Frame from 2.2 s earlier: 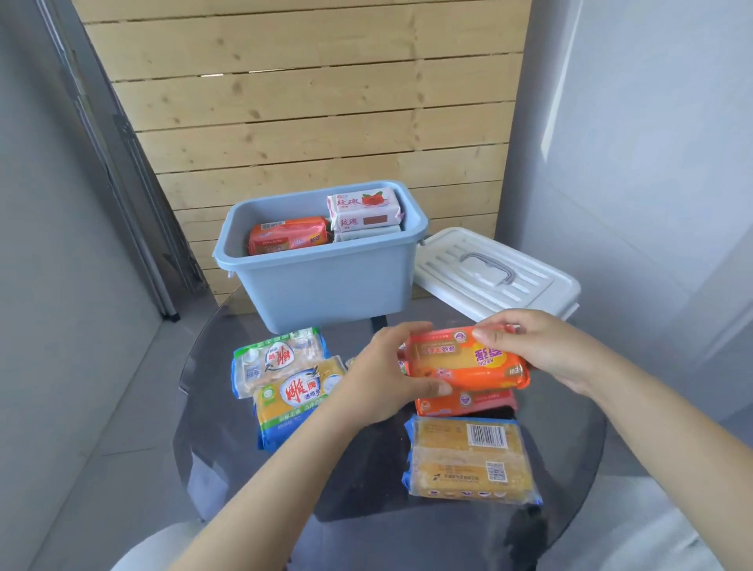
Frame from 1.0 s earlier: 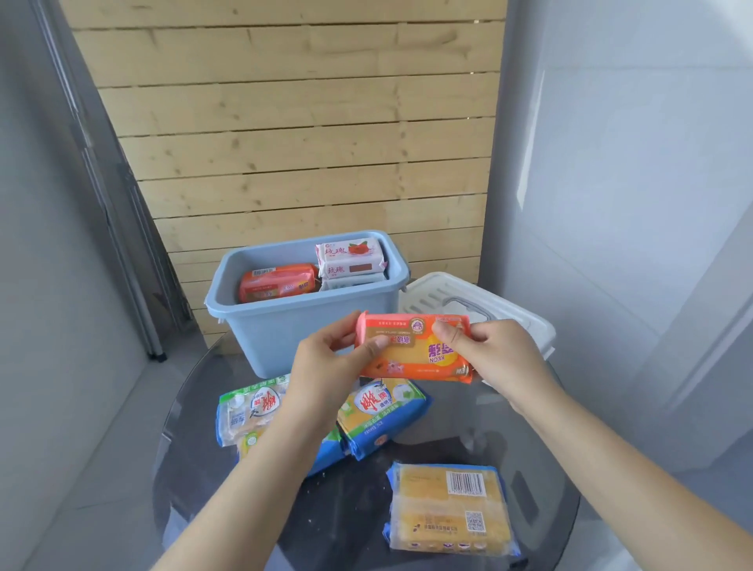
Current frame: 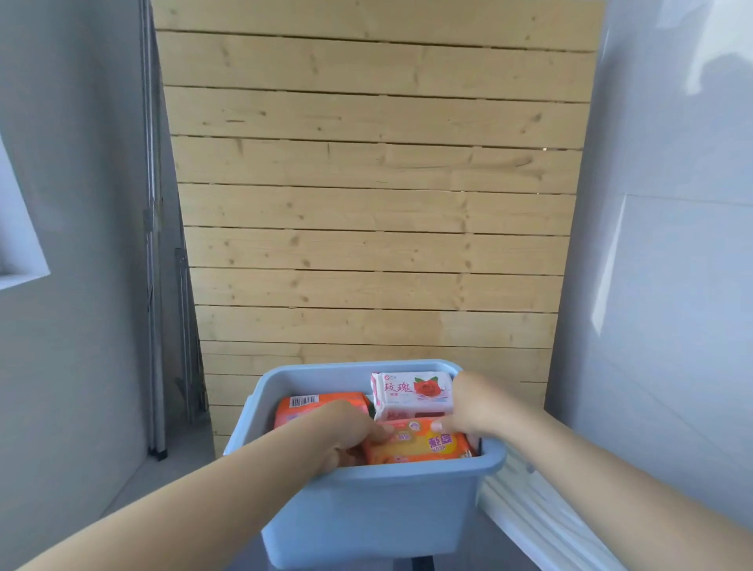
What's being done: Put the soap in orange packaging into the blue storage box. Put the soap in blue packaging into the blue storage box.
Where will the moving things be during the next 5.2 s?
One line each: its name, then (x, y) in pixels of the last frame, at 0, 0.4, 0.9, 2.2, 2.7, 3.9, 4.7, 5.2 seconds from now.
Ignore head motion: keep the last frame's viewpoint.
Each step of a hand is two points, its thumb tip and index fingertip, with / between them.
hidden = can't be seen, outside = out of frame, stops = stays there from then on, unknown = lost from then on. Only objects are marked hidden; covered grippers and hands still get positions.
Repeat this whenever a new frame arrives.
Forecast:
blue and yellow soap pack: hidden hidden hidden outside outside (266, 465) (306, 446) (308, 456)
blue and yellow soap pack: outside outside outside outside outside (300, 487) hidden hidden
left hand: (394, 438)/(385, 441) (424, 426)/(385, 431) (399, 402)/(377, 415) outside outside (263, 401)/(263, 421) (297, 439)/(276, 442) (314, 440)/(308, 431)
right hand: (431, 423)/(468, 437) (430, 437)/(431, 410) (441, 425)/(438, 402) outside outside (362, 397)/(356, 416) (352, 441)/(369, 441) (333, 439)/(328, 432)

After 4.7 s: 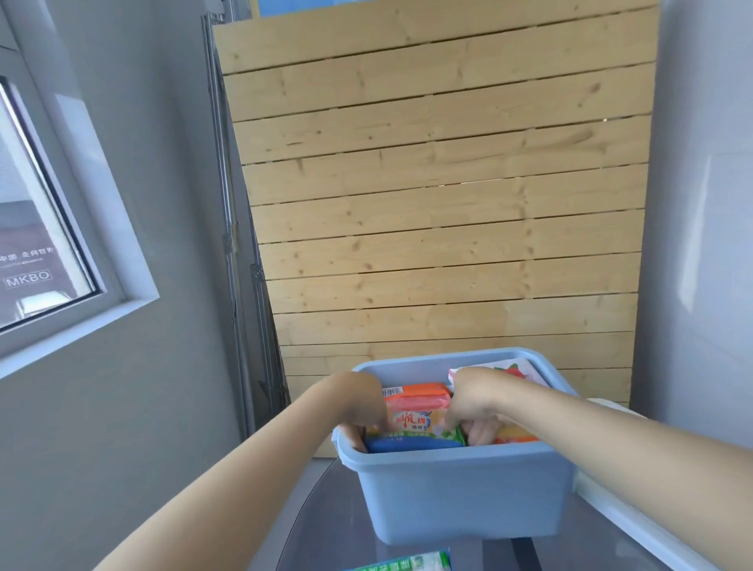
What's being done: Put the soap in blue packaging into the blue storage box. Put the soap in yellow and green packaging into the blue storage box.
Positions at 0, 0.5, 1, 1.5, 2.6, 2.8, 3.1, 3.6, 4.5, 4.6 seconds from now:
blue and yellow soap pack: (413, 426) (413, 437) (413, 446) (421, 447) hidden hidden hidden hidden hidden hidden
yellow soap pack with blue edges: hidden hidden hidden hidden outside outside outside outside (422, 426) (422, 426)
left hand: (392, 425)/(375, 427) (407, 426)/(398, 419) (414, 435)/(418, 432) (406, 447)/(414, 444) outside outside outside outside (411, 416)/(377, 421) (415, 418)/(385, 424)
right hand: (442, 426)/(460, 425) (424, 424)/(417, 419) (434, 431)/(423, 425) (429, 445)/(422, 435) outside outside outside outside (433, 414)/(441, 407) (432, 415)/(435, 409)

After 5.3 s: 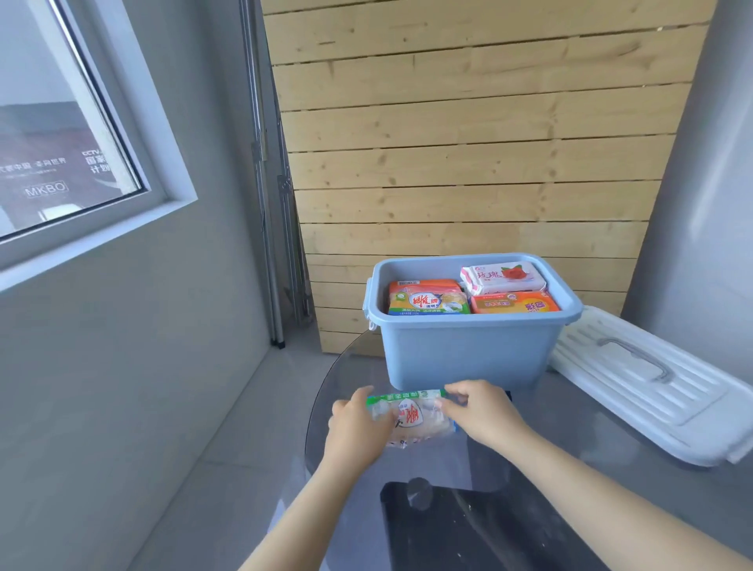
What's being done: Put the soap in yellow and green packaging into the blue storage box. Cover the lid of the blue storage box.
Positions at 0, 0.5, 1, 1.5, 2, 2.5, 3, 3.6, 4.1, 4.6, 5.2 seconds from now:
pale soap pack with green stripe: (409, 416) (423, 390) (431, 267) (426, 275) (425, 276) (416, 276) (416, 276) (416, 276) (416, 276) hidden hidden
white box lid with handle: (645, 378) (645, 378) (645, 378) (645, 378) (645, 378) (645, 378) (630, 373) (658, 357) (750, 281) (510, 264) (459, 293)
left hand: (392, 407)/(371, 383) (395, 387)/(384, 363) (403, 257)/(396, 239) (410, 262)/(406, 269) (415, 267)/(413, 276) (538, 302)/(547, 293) (620, 381)/(617, 364) (662, 385)/(651, 358) (721, 265)/(688, 214) (429, 236)/(411, 253) (376, 295)/(382, 298)
right hand: (434, 399)/(443, 391) (454, 381)/(460, 351) (455, 266)/(471, 245) (444, 267)/(440, 262) (443, 272)/(433, 259) (577, 317)/(566, 303) (679, 411)/(734, 390) outside outside (634, 272)/(649, 249) (547, 269)/(553, 260)

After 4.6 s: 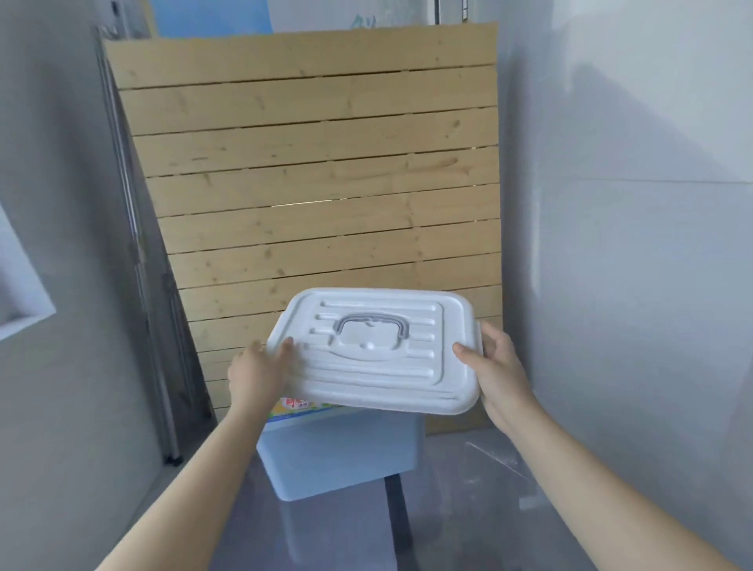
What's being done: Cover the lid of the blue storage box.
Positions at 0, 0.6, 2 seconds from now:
white box lid with handle: (373, 347) (343, 380) (346, 377)
left hand: (286, 337)/(275, 353) (245, 401)/(251, 404) (245, 390)/(241, 392)
right hand: (453, 348)/(463, 326) (403, 348)/(411, 337) (408, 351)/(418, 368)

